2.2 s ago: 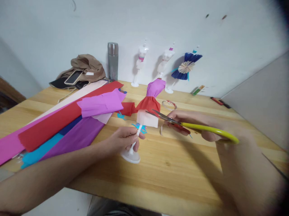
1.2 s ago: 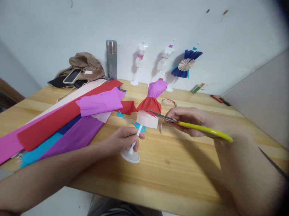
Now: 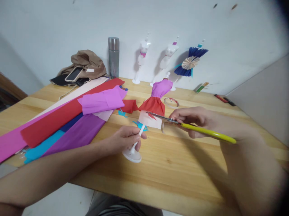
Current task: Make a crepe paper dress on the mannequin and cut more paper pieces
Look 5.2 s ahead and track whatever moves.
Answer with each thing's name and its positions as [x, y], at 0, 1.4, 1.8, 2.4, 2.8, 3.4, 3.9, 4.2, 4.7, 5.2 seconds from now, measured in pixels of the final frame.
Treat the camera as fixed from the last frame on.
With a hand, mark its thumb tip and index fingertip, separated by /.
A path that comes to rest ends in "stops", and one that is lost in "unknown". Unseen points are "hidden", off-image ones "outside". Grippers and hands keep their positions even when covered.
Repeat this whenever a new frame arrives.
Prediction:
mannequin with purple and red paper dress: [151, 110] [135, 102] [132, 99] [145, 103] [142, 103] [157, 106] [148, 109] [144, 114] [141, 116] [141, 117]
scissors with yellow and red handles: [185, 125] [178, 135] [164, 135] [158, 137] stops
left hand: [145, 138]/[144, 140] [137, 122]/[142, 126] [130, 122]/[138, 127] [143, 130]/[142, 132] [144, 132]/[141, 135] [137, 125]/[137, 132] [132, 120]/[130, 124] [133, 121]/[127, 118] [121, 118]/[123, 122] [125, 121]/[124, 122]
right hand: [180, 135]/[173, 126] [178, 148]/[171, 135] [171, 142]/[162, 138] [151, 135]/[146, 136] [137, 131]/[130, 131] [142, 124]/[137, 125] [142, 124]/[137, 125] [138, 129]/[134, 134] [136, 135]/[130, 139] [135, 135]/[131, 141]

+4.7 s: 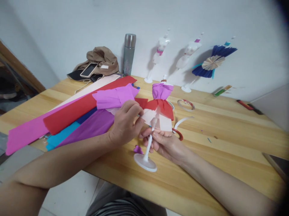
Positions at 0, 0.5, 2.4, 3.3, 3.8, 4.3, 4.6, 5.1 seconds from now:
mannequin with purple and red paper dress: [158, 114] [158, 115] [163, 113] [173, 103] [161, 105] [162, 106] [162, 107] [173, 100]
left hand: [137, 115]/[140, 119] [140, 118]/[140, 119] [146, 121]/[139, 120] unknown
right hand: [152, 133]/[144, 136] [151, 133]/[145, 139] [155, 133]/[149, 139] [165, 123]/[155, 128] [158, 125]/[151, 133] unknown

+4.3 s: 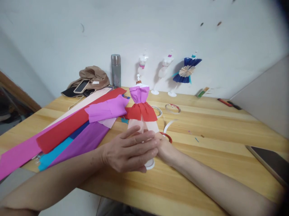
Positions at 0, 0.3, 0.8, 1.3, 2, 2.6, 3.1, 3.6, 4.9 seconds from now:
mannequin with purple and red paper dress: [144, 115] [145, 115] [152, 108] [149, 112] [143, 108] [148, 111] [149, 112] [151, 114] [152, 115]
left hand: [146, 169]/[155, 158] [127, 133]/[135, 117] [143, 132]/[142, 133] [149, 147]/[148, 148] [143, 140]/[139, 143] [146, 145]/[142, 148] [145, 146]/[142, 149] [147, 149]/[143, 152] [146, 148]/[140, 151]

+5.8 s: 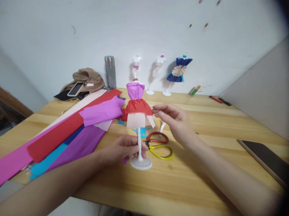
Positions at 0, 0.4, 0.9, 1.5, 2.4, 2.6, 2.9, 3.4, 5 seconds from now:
mannequin with purple and red paper dress: [138, 114] [143, 118] [144, 119] [145, 119] [147, 121] [147, 121] [147, 120] [146, 119] [149, 105]
left hand: [145, 148]/[146, 152] [147, 153]/[148, 157] [147, 154]/[148, 159] [147, 155]/[148, 160] [148, 156]/[147, 162] [148, 156]/[146, 163] [148, 156]/[146, 161] [147, 155]/[147, 160] [134, 129]/[134, 133]
right hand: [156, 112]/[154, 110] [154, 119]/[155, 118] [160, 114]/[164, 121] [158, 119]/[155, 119] [160, 119]/[155, 123] [160, 119]/[156, 124] [160, 118]/[157, 125] [162, 122]/[159, 127] [143, 129]/[141, 132]

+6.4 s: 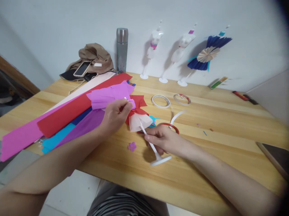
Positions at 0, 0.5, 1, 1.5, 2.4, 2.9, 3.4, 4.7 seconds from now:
mannequin with purple and red paper dress: [138, 118] [141, 120] [142, 118] [143, 118] [144, 119] [142, 118] [142, 120] [140, 96]
left hand: [130, 103]/[128, 114] [135, 117]/[134, 116] [134, 111]/[131, 116] [139, 112]/[137, 116] [141, 117]/[143, 118] [133, 106]/[129, 115] [124, 95]/[126, 104] [147, 118]/[146, 125]
right hand: [140, 140]/[154, 147] [156, 120]/[159, 121] [148, 115]/[151, 117] [145, 109]/[148, 114] [147, 111]/[146, 113] unknown

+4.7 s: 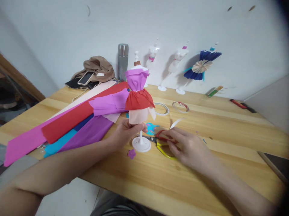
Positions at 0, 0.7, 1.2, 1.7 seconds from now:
mannequin with purple and red paper dress: [140, 105] [120, 96] [131, 111] [129, 108]
scissors with yellow and red handles: [161, 143] [176, 142] [180, 155] [178, 151]
left hand: [146, 126]/[145, 133] [135, 113]/[135, 120] [146, 124]/[145, 128] [148, 125]/[146, 131]
right hand: [168, 141]/[158, 137] [183, 144]/[170, 133] [167, 162]/[163, 147] [163, 153]/[160, 141]

